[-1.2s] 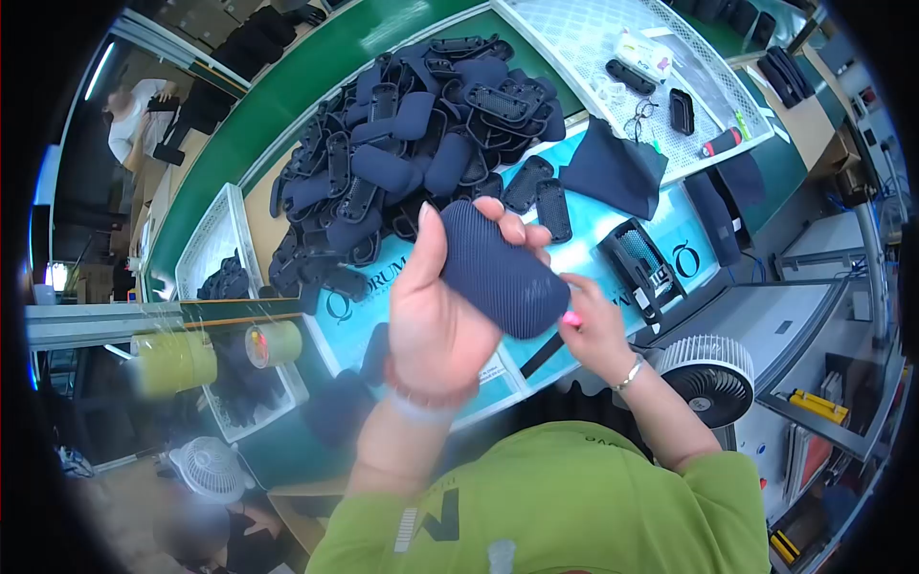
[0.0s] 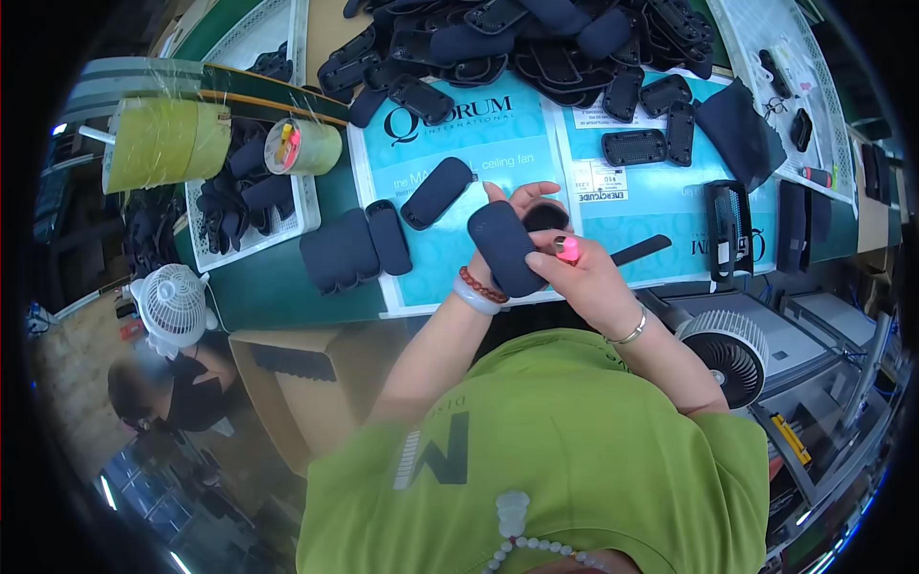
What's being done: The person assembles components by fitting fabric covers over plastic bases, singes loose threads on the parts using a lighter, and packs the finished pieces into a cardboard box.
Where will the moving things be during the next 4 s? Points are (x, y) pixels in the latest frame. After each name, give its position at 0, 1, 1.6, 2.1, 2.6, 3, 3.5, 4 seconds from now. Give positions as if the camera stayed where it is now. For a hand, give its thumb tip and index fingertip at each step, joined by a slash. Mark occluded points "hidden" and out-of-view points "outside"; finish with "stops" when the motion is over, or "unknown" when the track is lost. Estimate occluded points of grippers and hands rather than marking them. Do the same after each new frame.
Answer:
pink lighter: (567, 250) (560, 252) (517, 208) (454, 212) (618, 177) (651, 245) (650, 238) (505, 264)
navy fabric-covered plastic shell: (505, 248) (521, 257) (496, 221) (443, 220) (435, 213) stops
navy fabric-covered plastic shell: (437, 192) (437, 192) (429, 209) (403, 216) (406, 227) stops
navy fabric-covered plastic shell: (633, 146) (633, 146) (633, 146) (633, 146) (643, 147) (623, 242) (621, 218) (478, 228)
navy fabric-covered plastic shell: (679, 133) (679, 133) (679, 133) (679, 133) (679, 133) (684, 136) (540, 195) (445, 202)
left hand: (479, 182)/(559, 193) (489, 198)/(551, 222) (453, 224)/(420, 190) (419, 220)/(400, 196) (625, 154)/(631, 139) (683, 128)/(680, 98) (486, 133)/(545, 140) (395, 190)/(461, 178)
right hand: (529, 259)/(518, 245) (523, 267)/(524, 247) (489, 225)/(503, 223) (438, 226)/(462, 200) (631, 175)/(626, 164) (642, 243)/(664, 221) (622, 245)/(636, 205) (483, 273)/(479, 212)

